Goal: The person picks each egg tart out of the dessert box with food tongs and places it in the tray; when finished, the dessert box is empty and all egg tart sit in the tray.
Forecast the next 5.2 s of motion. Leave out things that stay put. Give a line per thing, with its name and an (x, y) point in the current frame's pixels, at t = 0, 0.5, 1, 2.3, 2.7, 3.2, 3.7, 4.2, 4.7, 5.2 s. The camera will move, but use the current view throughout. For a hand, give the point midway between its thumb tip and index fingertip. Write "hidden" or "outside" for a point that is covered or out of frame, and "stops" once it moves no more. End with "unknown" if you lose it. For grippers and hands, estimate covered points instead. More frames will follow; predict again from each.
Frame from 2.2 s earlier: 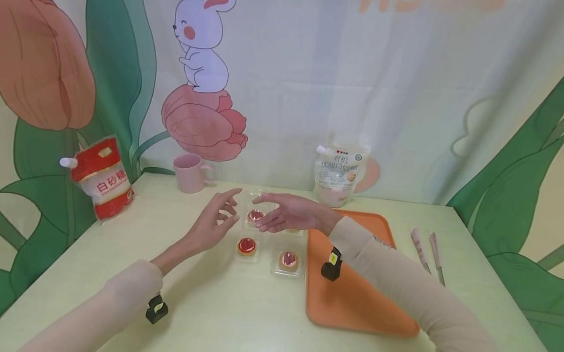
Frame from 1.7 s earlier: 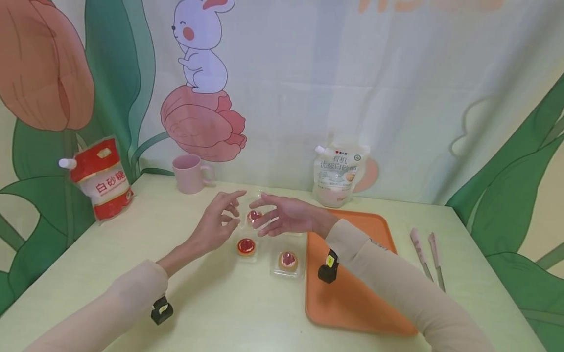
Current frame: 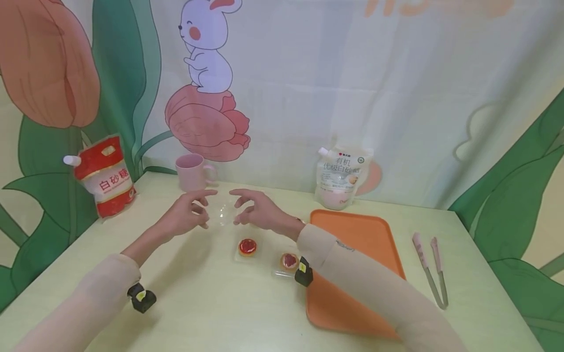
clear plastic dessert box lid: (221, 212) (202, 221) (198, 228) (203, 232) stops
left hand: (219, 202) (203, 211) (198, 219) (200, 216) (204, 203) (264, 230) (287, 247) (287, 254) stops
right hand: (236, 204) (219, 214) (215, 221) (228, 213) (258, 197) (290, 213) (301, 234) (297, 255) (295, 254) (292, 255)

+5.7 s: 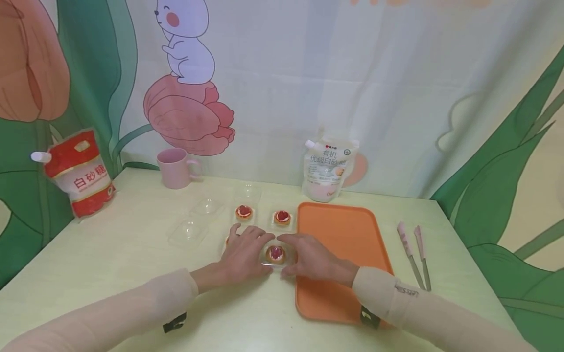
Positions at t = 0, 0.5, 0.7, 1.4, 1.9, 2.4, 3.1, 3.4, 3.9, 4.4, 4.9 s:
clear plastic dessert box lid: (276, 253) (276, 253) (277, 251) (283, 244) (305, 243) (309, 243) (305, 231) (296, 224) (277, 225) (252, 219) (223, 223)
left hand: (275, 246) (273, 247) (274, 248) (273, 244) (275, 247) (276, 248) (278, 225) (283, 212) (273, 209) (248, 202) (218, 208)
right hand: (278, 249) (279, 249) (278, 248) (281, 240) (297, 240) (304, 238) (298, 226) (296, 218) (287, 213) (266, 210) (240, 214)

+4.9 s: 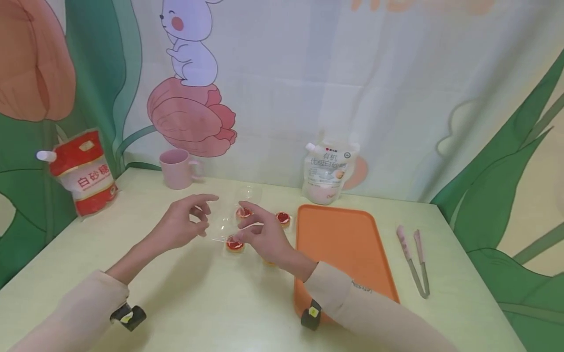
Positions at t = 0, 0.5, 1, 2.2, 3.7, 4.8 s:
clear plastic dessert box lid: (224, 223) (194, 249) (184, 265) (187, 271) stops
left hand: (219, 208) (194, 235) (182, 250) (175, 237) (250, 210) (249, 210)
right hand: (240, 215) (214, 241) (202, 257) (243, 240) (394, 223) (407, 245)

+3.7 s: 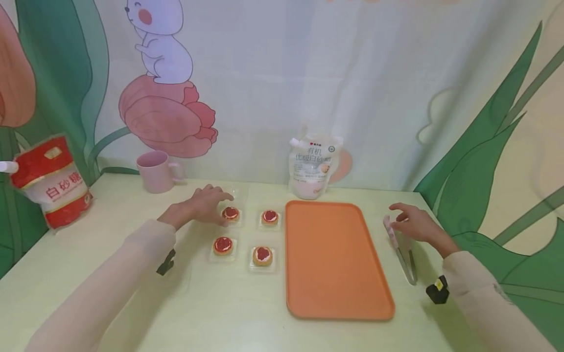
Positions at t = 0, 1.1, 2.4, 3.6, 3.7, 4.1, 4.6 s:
pink-tipped metal food tongs: (403, 247) (406, 250) (386, 183) (275, 191) (270, 193) (258, 196) (253, 197)
right hand: (381, 215) (394, 235) (362, 176) (266, 189) (260, 191) (249, 193) (244, 196)

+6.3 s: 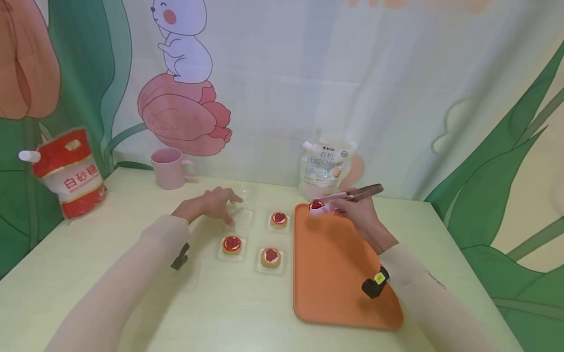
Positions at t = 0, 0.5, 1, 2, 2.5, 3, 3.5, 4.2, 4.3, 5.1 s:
pink-tipped metal food tongs: (347, 198) (351, 210) (351, 209) (351, 202) (322, 199) (305, 200) (303, 203) (307, 202) (314, 198) (375, 201)
egg tart with red topping: (316, 206) (322, 218) stops
egg tart with red topping: (279, 219) (279, 219) (279, 219) (279, 219) (279, 219) (279, 219) (280, 217) (283, 213) (289, 210) (347, 210)
left hand: (243, 209) (243, 209) (243, 210) (254, 204) (274, 210) stops
right hand: (329, 194) (337, 205) (335, 205) (336, 193) (307, 197) (295, 200) (292, 203) (295, 200) (301, 198) (356, 199)

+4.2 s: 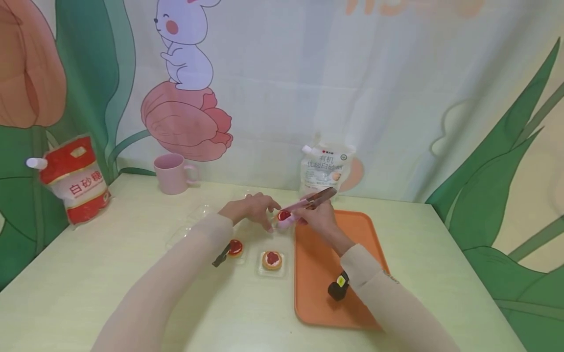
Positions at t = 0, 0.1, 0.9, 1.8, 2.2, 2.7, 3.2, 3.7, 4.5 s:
pink-tipped metal food tongs: (308, 204) (314, 201) (375, 203) (372, 208) (381, 203) (382, 203) (356, 207) (306, 208) (260, 220)
egg tart with red topping: (284, 216) (289, 213) (348, 212) (346, 222) stops
left hand: (278, 216) (278, 216) (278, 216) (278, 216) (278, 216) (278, 210) (248, 226) (236, 239) (236, 239)
right hand: (296, 203) (301, 200) (356, 201) (354, 207) (361, 201) (360, 201) (337, 204) (294, 210) (252, 222)

